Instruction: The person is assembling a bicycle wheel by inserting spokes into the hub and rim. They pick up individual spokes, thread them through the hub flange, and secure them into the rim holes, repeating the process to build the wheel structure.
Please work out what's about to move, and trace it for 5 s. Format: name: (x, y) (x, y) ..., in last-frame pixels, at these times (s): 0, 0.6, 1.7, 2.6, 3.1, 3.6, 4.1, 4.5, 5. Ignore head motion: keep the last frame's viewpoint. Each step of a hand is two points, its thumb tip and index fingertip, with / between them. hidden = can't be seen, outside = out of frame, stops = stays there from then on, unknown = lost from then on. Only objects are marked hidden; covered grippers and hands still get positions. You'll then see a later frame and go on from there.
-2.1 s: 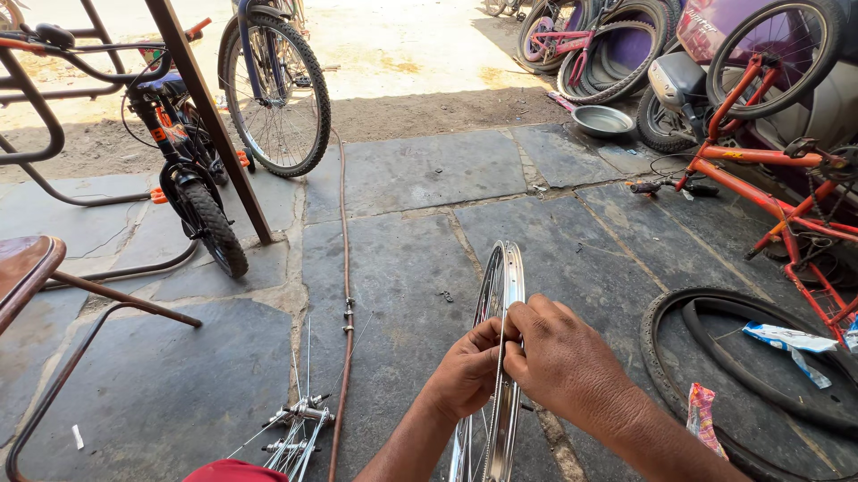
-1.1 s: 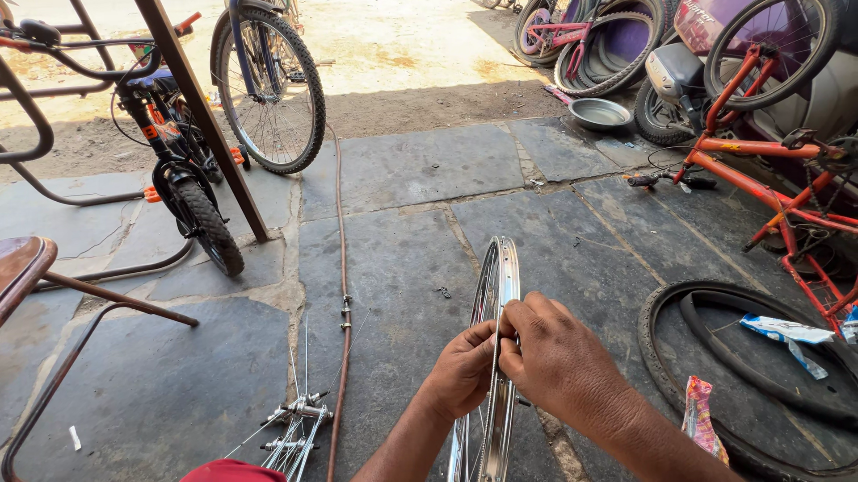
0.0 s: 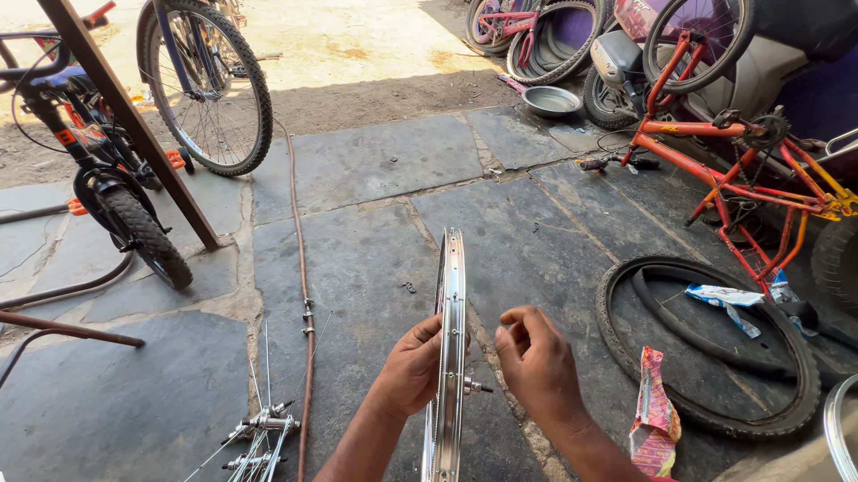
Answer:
chrome spoked bicycle wheel: (448, 375) (494, 339) (488, 351) (480, 341) (497, 328) (510, 303) (480, 308) (480, 320) (485, 314)
left hand: (448, 328)/(465, 320) (539, 435)/(511, 376) (439, 292)/(462, 299) (452, 316)/(463, 311) (452, 308)/(458, 305) (475, 332)/(486, 328) (448, 344)/(463, 344) (477, 369)/(465, 349) (463, 356)/(466, 348)
right hand: (502, 332)/(507, 324) (510, 372)/(510, 370) (512, 366)/(521, 363) (510, 368)/(511, 346) (528, 380)/(524, 367) (546, 356)/(544, 350) (525, 261)/(519, 244) (511, 225)/(492, 220) (499, 234)/(497, 222)

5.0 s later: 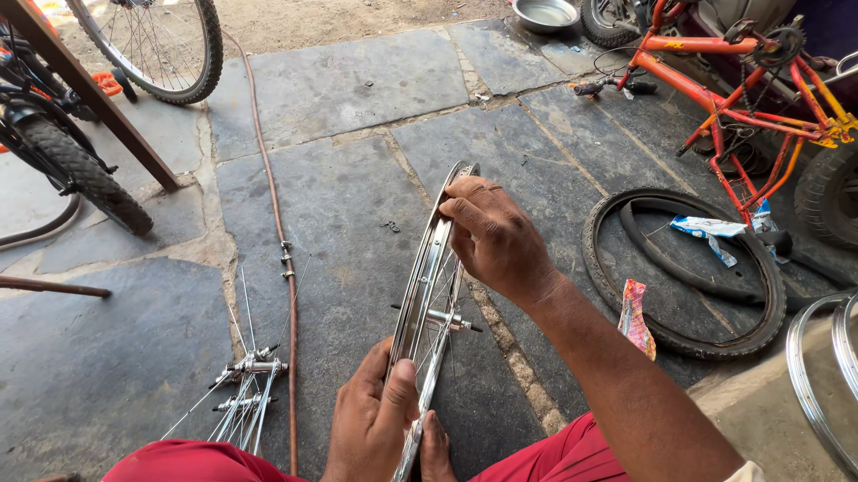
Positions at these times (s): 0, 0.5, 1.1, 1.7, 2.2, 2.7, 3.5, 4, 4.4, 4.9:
chrome spoked bicycle wheel: (432, 316) (436, 327) (463, 291) (463, 286) (494, 292) (470, 342) (467, 297) (492, 278) (512, 263) (539, 242)
left hand: (407, 364)/(414, 348) (393, 375)/(401, 356) (422, 343)/(423, 327) (442, 310)/(446, 292) (448, 300)/(455, 280) (433, 287)/(439, 324) (427, 261)/(446, 262) unknown
right hand: (450, 221)/(445, 208) (493, 194)/(475, 173) (499, 150)/(495, 146) (486, 328)/(485, 309) (503, 345)/(488, 342) (462, 378)/(455, 361) (457, 329)/(469, 288) (804, 455)/(809, 448) outside (795, 399)/(803, 405)

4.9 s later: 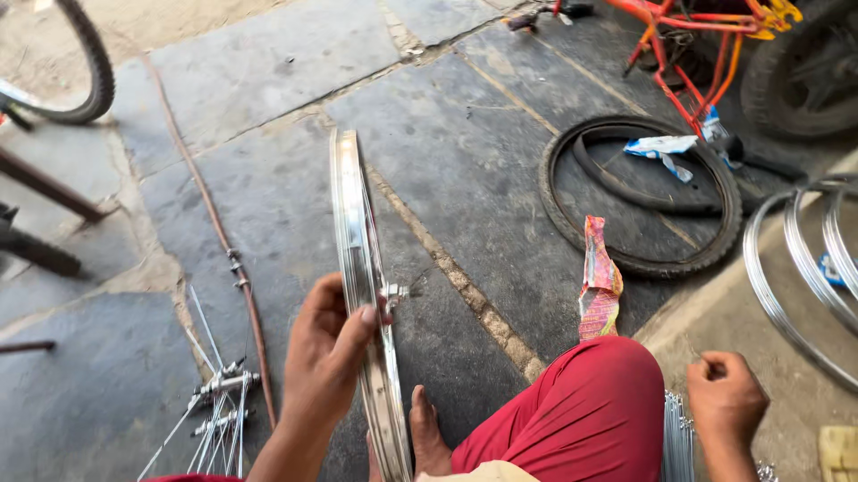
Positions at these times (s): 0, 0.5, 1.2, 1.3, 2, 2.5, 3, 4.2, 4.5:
chrome spoked bicycle wheel: (369, 295) (335, 313) (291, 328) (294, 326) (316, 331) (310, 327) (314, 314) (354, 305) (356, 301)
left hand: (368, 316)/(366, 292) (354, 339)/(354, 319) (335, 354)/(335, 326) (338, 351)/(337, 326) (327, 328)/(340, 316) (321, 323)/(345, 306) (323, 316)/(346, 302) (322, 307)/(337, 293) (326, 297)/(348, 286)
right hand: (697, 357)/(705, 361) (420, 323)/(418, 298) (289, 355)/(290, 340) (290, 351)/(290, 336) (316, 384)/(317, 333) (320, 383)/(314, 332) (333, 372)/(319, 322) (399, 300)/(396, 298) (402, 300)/(392, 299)

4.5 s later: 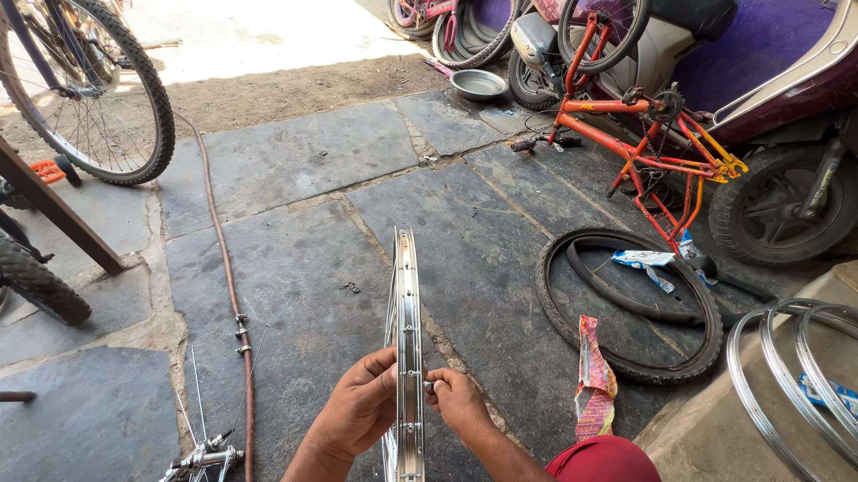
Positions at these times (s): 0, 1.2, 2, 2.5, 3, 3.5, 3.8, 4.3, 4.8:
chrome spoked bicycle wheel: (406, 378) (407, 372) (409, 371) (408, 368) (407, 370) (403, 336) (412, 334) (425, 328) (425, 302)
left hand: (400, 369)/(418, 360) (402, 362)/(419, 350) (405, 361)/(420, 352) (405, 361)/(424, 351) (428, 385)/(414, 354) (396, 356)/(385, 312) (389, 354)/(388, 311) (405, 337)/(412, 301) (401, 352)/(379, 291)
right hand: (439, 382)/(427, 381) (440, 379)/(431, 376) (442, 377)/(431, 374) (441, 373)/(431, 372) (443, 365)/(439, 383) (447, 343)/(449, 363) (457, 339)/(457, 365) (473, 344)/(471, 374) (465, 358)/(468, 369)

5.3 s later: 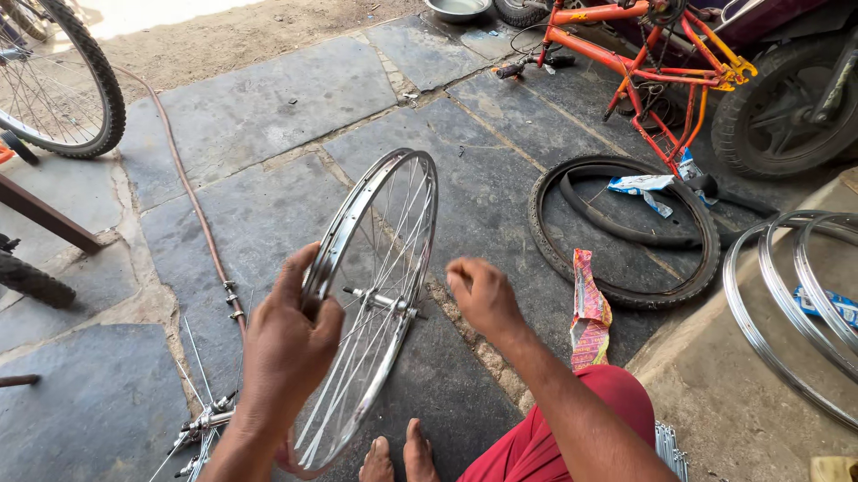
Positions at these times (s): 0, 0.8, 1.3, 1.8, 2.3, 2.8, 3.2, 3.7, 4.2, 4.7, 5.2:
chrome spoked bicycle wheel: (367, 303) (358, 298) (365, 295) (436, 300) (508, 306) (505, 303) (500, 300) (497, 299) (484, 284) (396, 290) (429, 282)
handful of silver spokes: hidden hidden hidden hidden outside outside outside outside (785, 407) (560, 211) (446, 174)
left hand: (327, 307)/(308, 259) (260, 282)/(243, 251) (293, 267)/(280, 233) unknown
right hand: (452, 274)/(452, 270) (449, 205)/(453, 194) (520, 248)/(524, 229) outside outside outside outside outside (763, 396)/(751, 390) (550, 266)/(561, 248) (454, 240)/(479, 229)

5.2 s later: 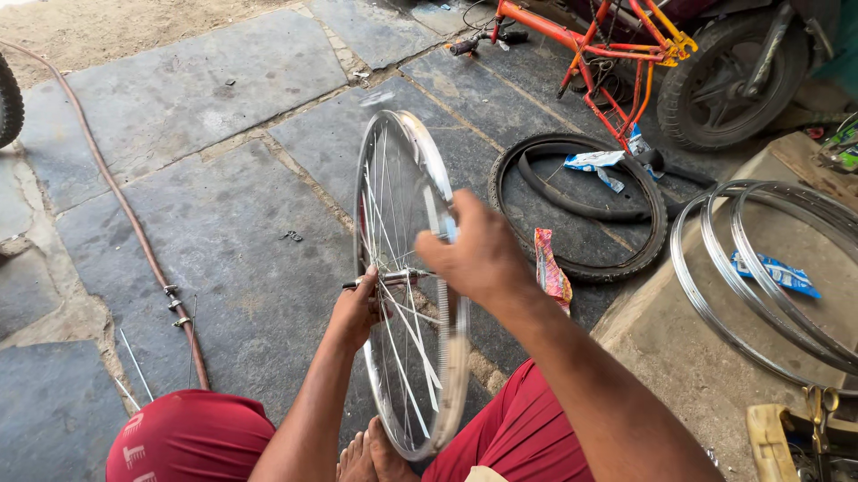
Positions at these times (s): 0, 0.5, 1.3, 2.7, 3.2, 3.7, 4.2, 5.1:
chrome spoked bicycle wheel: (408, 278) (437, 311) (462, 343) (479, 323) (475, 324) (473, 324) (467, 311) (461, 309)
handful of silver spokes: (418, 167) (619, 303) (619, 348) (505, 232) (509, 226) (569, 255) (468, 188) (557, 215)
single silver spoke: hidden hidden hidden (580, 338) (529, 362) hidden hidden hidden
single silver spoke: hidden hidden hidden hidden hidden (587, 273) (552, 309) hidden
left hand: (374, 259)/(386, 280) (431, 324)/(431, 307) (443, 305)/(439, 301) (474, 286)/(471, 297) (478, 285)/(474, 295) (504, 304)/(494, 313) (449, 257)/(452, 270) (496, 278)/(485, 295)
right hand: (432, 235)/(456, 222) (614, 341)/(617, 353) (626, 374)/(641, 378) (553, 333)/(558, 328) (507, 346)/(510, 339) (549, 289)/(538, 291) (509, 309)/(510, 305) (531, 256)/(525, 250)

